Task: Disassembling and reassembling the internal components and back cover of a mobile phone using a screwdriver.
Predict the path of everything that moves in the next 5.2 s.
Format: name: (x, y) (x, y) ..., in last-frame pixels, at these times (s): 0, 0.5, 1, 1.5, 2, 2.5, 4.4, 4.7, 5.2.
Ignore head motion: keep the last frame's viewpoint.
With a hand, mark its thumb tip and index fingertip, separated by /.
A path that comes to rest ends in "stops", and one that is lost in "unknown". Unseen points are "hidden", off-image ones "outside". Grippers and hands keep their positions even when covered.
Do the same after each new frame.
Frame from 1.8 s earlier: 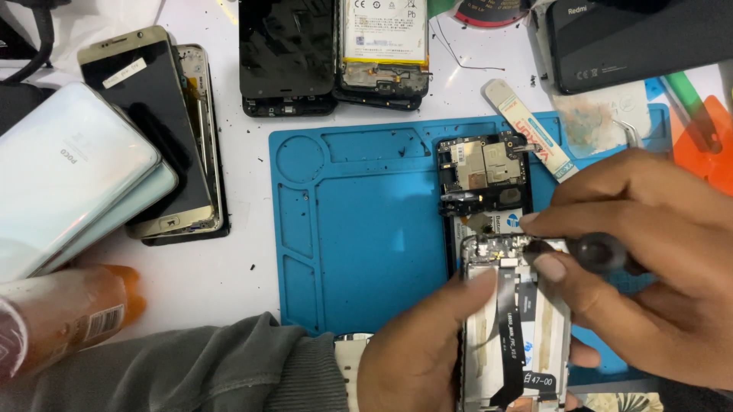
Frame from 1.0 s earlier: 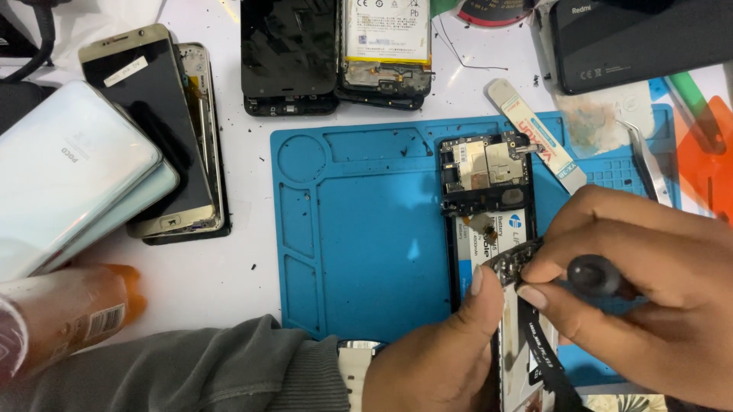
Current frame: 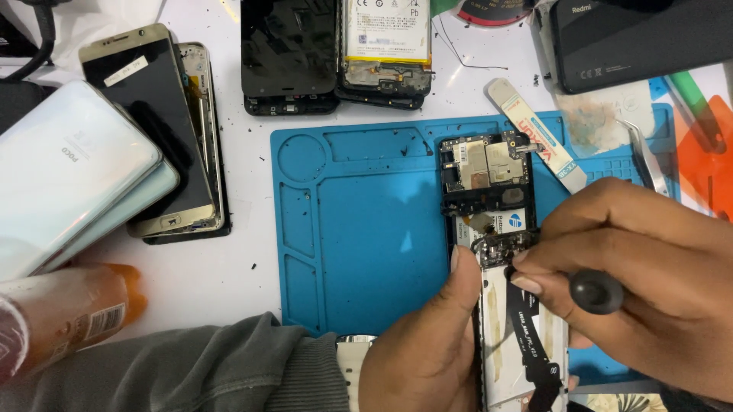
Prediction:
phone screen assembly with silver inner frame: (522, 332) (540, 349) (563, 383) (524, 337) (517, 340) (520, 352) (555, 378) (594, 397) (594, 399)
black precision screwdriver: (598, 292) (595, 238) (593, 191) (673, 224) (609, 254) (557, 264) hidden (634, 164) (581, 177)
black flex ribbon cable: (527, 332) (516, 274) (506, 221) (498, 213) stops
small charging circuit board: (507, 247) (507, 247) (507, 247) (507, 247) (518, 265) (513, 282) hidden (533, 178) (510, 166)
left hand: (466, 245)/(534, 244) (487, 254)/(595, 301) (516, 274)/(576, 342) (456, 240)/(585, 284) (465, 245)/(564, 303) (468, 261)/(545, 273) (497, 271)/(606, 372) (555, 324)/(551, 368) (554, 330)/(527, 376)
right hand: (543, 293)/(512, 256) (674, 184)/(660, 176) (533, 195)/(535, 171) (583, 235)/(562, 195) (540, 281)/(540, 243) (531, 306)/(549, 250) (641, 233)/(643, 121) (533, 180)/(547, 154) (519, 174)/(524, 150)

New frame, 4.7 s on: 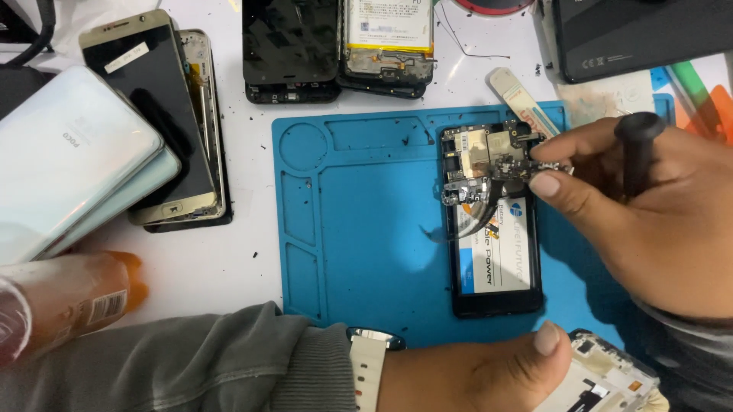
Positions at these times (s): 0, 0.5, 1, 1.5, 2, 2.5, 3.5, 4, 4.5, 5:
phone screen assembly with silver inner frame: (596, 383) (596, 384) (601, 387) (602, 385) (593, 381) (587, 378) (540, 344) (648, 351) (646, 326) (624, 321)
black precision screwdriver: (637, 154) (583, 168) (520, 273) (520, 270) (552, 277) (554, 265) (696, 282) (720, 231) outside outside
small charging circuit board: (536, 168) (513, 156) (494, 158) stops
thin black antenna wire: (449, 238) (439, 239) (431, 240) (457, 248) (488, 265) (510, 270) (529, 256) (543, 246) stops
left hand: (557, 312)/(553, 357) (557, 317)/(529, 364) (564, 329)/(529, 379) (560, 325)/(527, 378) (561, 315)/(587, 351) (550, 310)/(557, 359) (538, 282)/(560, 259) (572, 344)/(573, 338) (565, 356)/(609, 303) (554, 335)/(598, 354)
right hand: (535, 171)/(549, 146) (522, 165)/(527, 141) (498, 254)/(472, 221) (529, 250)/(489, 227) (550, 269)/(516, 237) (562, 242)/(522, 215) (603, 260)/(542, 251) (705, 340)/(633, 256) (675, 229)/(604, 202) outside/(633, 106)

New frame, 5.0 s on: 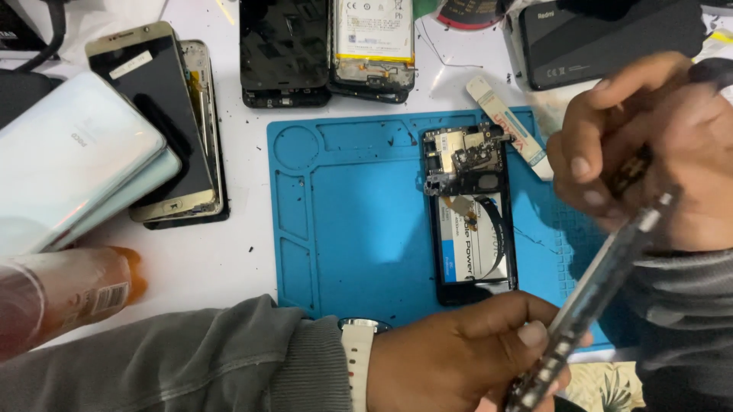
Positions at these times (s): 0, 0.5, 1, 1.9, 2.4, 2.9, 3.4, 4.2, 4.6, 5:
phone screen assembly with silver inner frame: (596, 300) (540, 227) (488, 215) (477, 225) (472, 226) (473, 223) (451, 224) (420, 232) (426, 208) (424, 208)
black precision screwdriver: (710, 76) (642, 123) (562, 139) (555, 164) (531, 171) (529, 170) (531, 184) (482, 225) (480, 216) (476, 212)
open black phone with battery and loose boards: (470, 214) (470, 214) hidden hidden (527, 293) hidden hidden hidden (413, 231) (411, 231)
left hand: (535, 314)/(575, 332) (528, 294)/(577, 312) outside (503, 267)/(417, 176) (493, 251)/(404, 167) (475, 237)/(400, 159) (461, 235)/(413, 149) (426, 271)/(357, 175) outside/(274, 398) outside
right hand: (673, 106)/(593, 110) (600, 155)/(559, 109) (512, 154)/(506, 114) (509, 179)/(526, 160) (504, 187)/(498, 171) (501, 188)/(487, 166) (498, 187)/(489, 189) (446, 246)/(447, 220) (453, 233)/(451, 212) (451, 231)/(453, 212)

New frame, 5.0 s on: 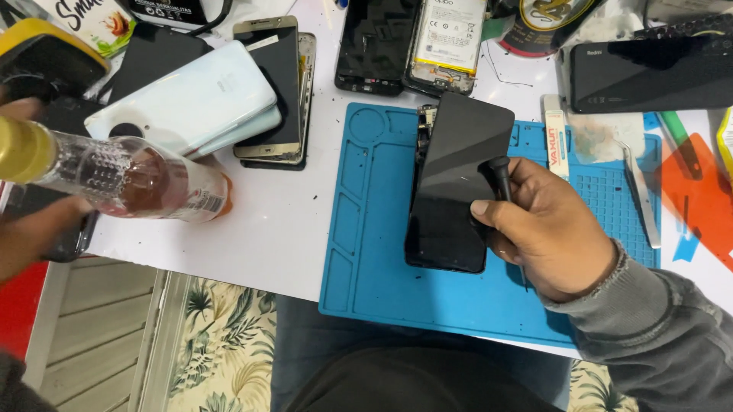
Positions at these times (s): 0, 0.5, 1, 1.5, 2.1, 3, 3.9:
phone screen assembly with silver inner frame: (459, 183) (456, 185) (456, 185) (456, 186) (432, 165) (400, 84) (337, 148)
black precision screwdriver: (503, 192) (500, 192) (499, 191) (500, 192) (479, 167) (446, 88) hidden
open black phone with battery and loose boards: (447, 192) (445, 192) (446, 192) (445, 193) (421, 173) (391, 91) (335, 152)
stack of phone back covers with white one on top: (181, 103) (191, 103) (152, 100) (125, 70) stops
left hand: (89, 196)/(41, 107) (127, 187)/(137, 118) (116, 199)/(89, 123) (120, 174)/(76, 115) (83, 225)/(30, 217) (292, 132)/(277, 100) (360, 231)/(313, 165)
right hand: (479, 204)/(483, 190) (475, 206)/(479, 190) (475, 205)/(478, 188) (475, 206)/(478, 188) (452, 188)/(461, 176) (418, 102)/(430, 93) (345, 166)/(360, 147)

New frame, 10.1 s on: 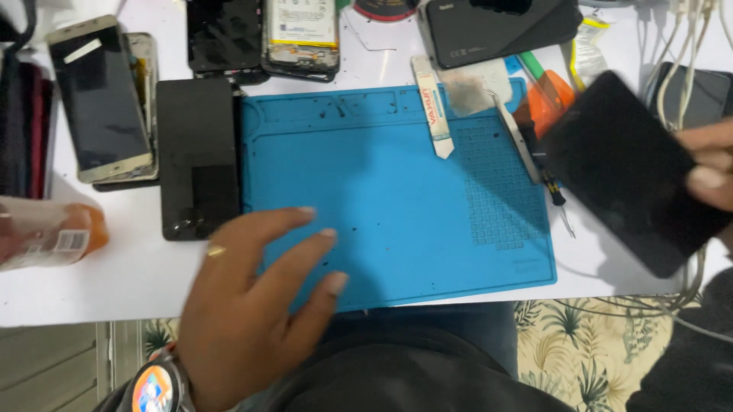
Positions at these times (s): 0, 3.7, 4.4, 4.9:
black smartphone with glossy screen: (637, 174) hidden hidden (439, 205)
left hand: (338, 276)/(329, 236) (477, 82)/(473, 69) (334, 77)/(341, 74) (323, 72)/(364, 80)

